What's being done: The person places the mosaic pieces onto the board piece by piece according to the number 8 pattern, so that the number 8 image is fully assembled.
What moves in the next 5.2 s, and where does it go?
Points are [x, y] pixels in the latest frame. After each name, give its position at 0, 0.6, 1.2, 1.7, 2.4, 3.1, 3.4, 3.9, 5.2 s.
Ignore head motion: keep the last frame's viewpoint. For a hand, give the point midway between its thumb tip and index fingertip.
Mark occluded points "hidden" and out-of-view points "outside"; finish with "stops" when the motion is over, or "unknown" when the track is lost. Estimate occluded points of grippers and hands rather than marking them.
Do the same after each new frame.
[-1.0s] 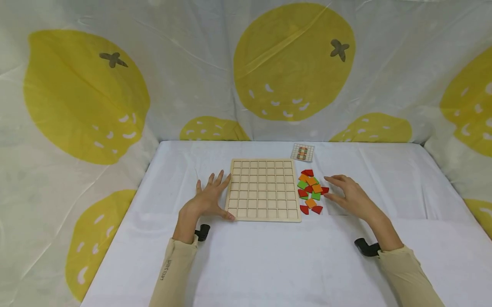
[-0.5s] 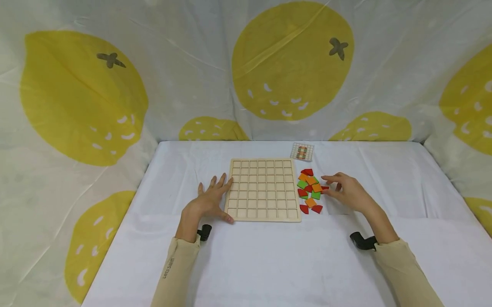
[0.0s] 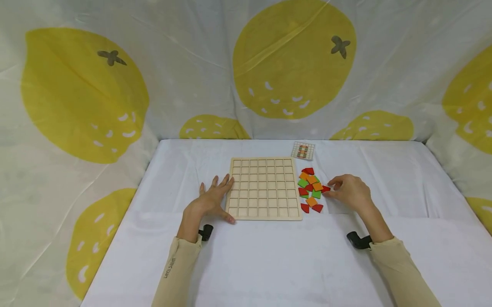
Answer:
red quarter-circle piece: [326, 189] [327, 188] [329, 186] [326, 186] [317, 180] [277, 172] [274, 171] [273, 172] [270, 171]
right hand: [319, 191] [320, 190] [324, 189] [321, 188] [312, 182] [271, 174] [269, 173] [269, 172] [279, 169]

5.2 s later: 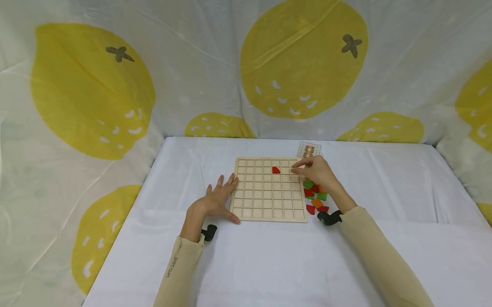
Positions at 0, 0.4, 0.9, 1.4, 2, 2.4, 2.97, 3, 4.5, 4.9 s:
orange square piece: [323, 189] [323, 189] [323, 189] [322, 189] [322, 188] [307, 180] [275, 171] [275, 170] [267, 170] [267, 170]
right hand: [285, 170] [307, 174] [314, 185] [318, 190] [317, 189] [301, 180] [270, 172] [269, 172] [268, 171] [292, 173]

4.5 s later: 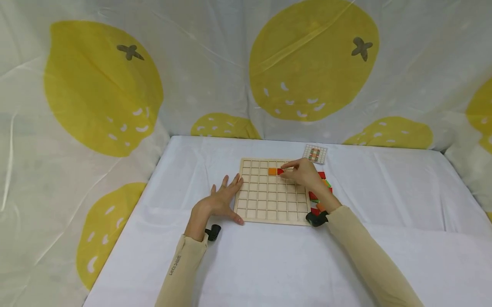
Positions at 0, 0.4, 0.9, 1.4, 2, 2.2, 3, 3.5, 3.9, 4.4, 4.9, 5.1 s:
red quarter-circle piece: [322, 175] [322, 175] [322, 175] [322, 175] [320, 175] [320, 176] [321, 176] [320, 176] [319, 174] [293, 173] [272, 173] [269, 172]
right hand: [273, 173] [298, 175] [315, 181] [317, 175] [318, 178] [319, 180] [319, 178] [316, 179] [315, 177] [287, 174] [266, 173] [263, 173]

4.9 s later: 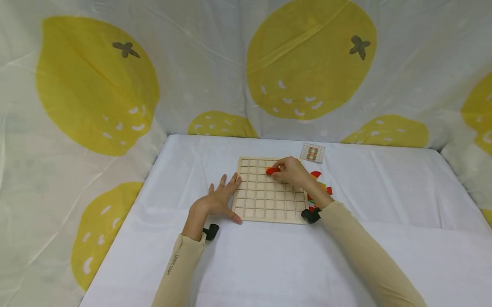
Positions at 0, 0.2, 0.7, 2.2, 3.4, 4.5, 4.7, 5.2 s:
right hand: [264, 172] [262, 172] [259, 171] [256, 171] [308, 181] [306, 189] stops

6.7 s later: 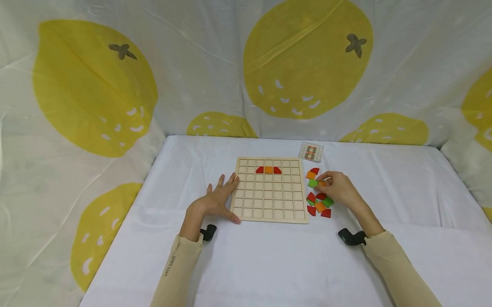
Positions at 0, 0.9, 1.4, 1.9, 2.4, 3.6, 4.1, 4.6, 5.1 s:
green square piece: [313, 183] [296, 179] [280, 178] stops
right hand: [309, 186] [292, 182] [275, 179] [275, 177] [274, 177] [315, 183] [307, 194] [306, 199] [307, 201]

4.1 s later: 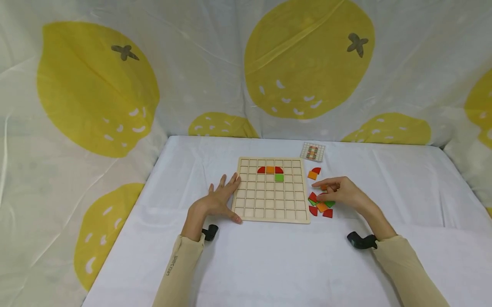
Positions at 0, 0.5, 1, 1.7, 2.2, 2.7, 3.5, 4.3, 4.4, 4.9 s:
red quarter-circle piece: [313, 197] [313, 197] [313, 198] [305, 191] [284, 186] [282, 186] stops
right hand: [309, 194] [307, 199] [308, 201] [298, 194] [277, 188] [276, 187] [274, 184] [313, 186] [316, 187] [319, 186]

